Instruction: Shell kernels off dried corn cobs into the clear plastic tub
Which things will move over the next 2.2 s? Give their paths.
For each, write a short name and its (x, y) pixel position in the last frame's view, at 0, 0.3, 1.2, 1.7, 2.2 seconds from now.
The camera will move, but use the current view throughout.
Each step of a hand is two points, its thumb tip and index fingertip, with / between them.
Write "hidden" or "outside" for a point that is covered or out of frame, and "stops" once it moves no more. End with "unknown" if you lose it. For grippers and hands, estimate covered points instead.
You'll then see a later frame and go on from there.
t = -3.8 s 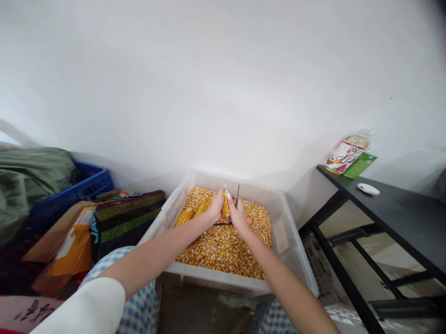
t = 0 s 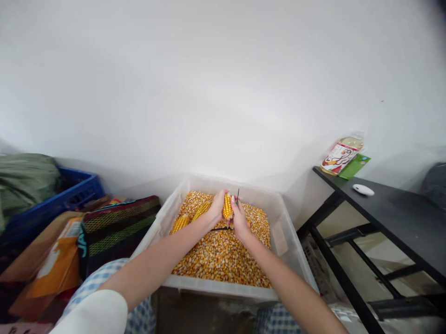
small green screwdriver: (237, 199) (238, 200) (224, 224) (216, 239) (216, 239)
left hand: (229, 192)/(236, 194) (229, 193)/(234, 195) (223, 186)/(227, 188) (234, 190)/(235, 194) (235, 189)/(236, 194)

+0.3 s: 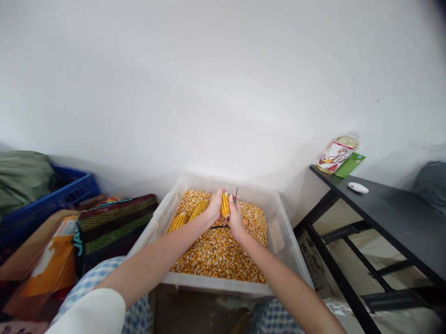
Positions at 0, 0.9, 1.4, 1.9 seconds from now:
small green screwdriver: (236, 198) (222, 221) (213, 237) (213, 237)
left hand: (227, 191)/(231, 193) (221, 184)/(225, 186) (231, 188)/(232, 192) (233, 187)/(233, 192)

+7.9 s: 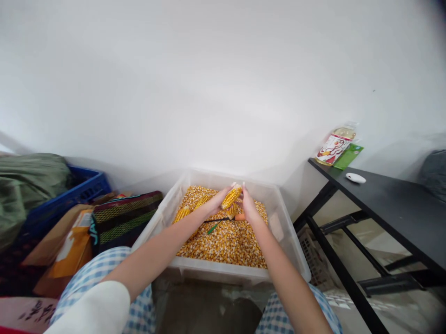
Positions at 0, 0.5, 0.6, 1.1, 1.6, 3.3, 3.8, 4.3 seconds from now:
short yellow corn cob: (231, 197) (235, 202) (234, 201) (240, 199) (239, 200) (243, 196) (241, 200) (251, 198)
left hand: (235, 187)/(240, 193) (237, 190)/(241, 200) (236, 190)/(240, 198) (241, 193)/(242, 191) (238, 190)/(242, 199) (237, 188)/(240, 200) (236, 191)/(238, 202) (247, 200)/(247, 209)
right hand: (243, 184)/(236, 190) (243, 186)/(239, 191) (243, 185)/(239, 191) (252, 183)/(246, 188) (242, 189)/(246, 189) (253, 186)/(250, 190) (250, 187)/(249, 191) (258, 190)/(257, 190)

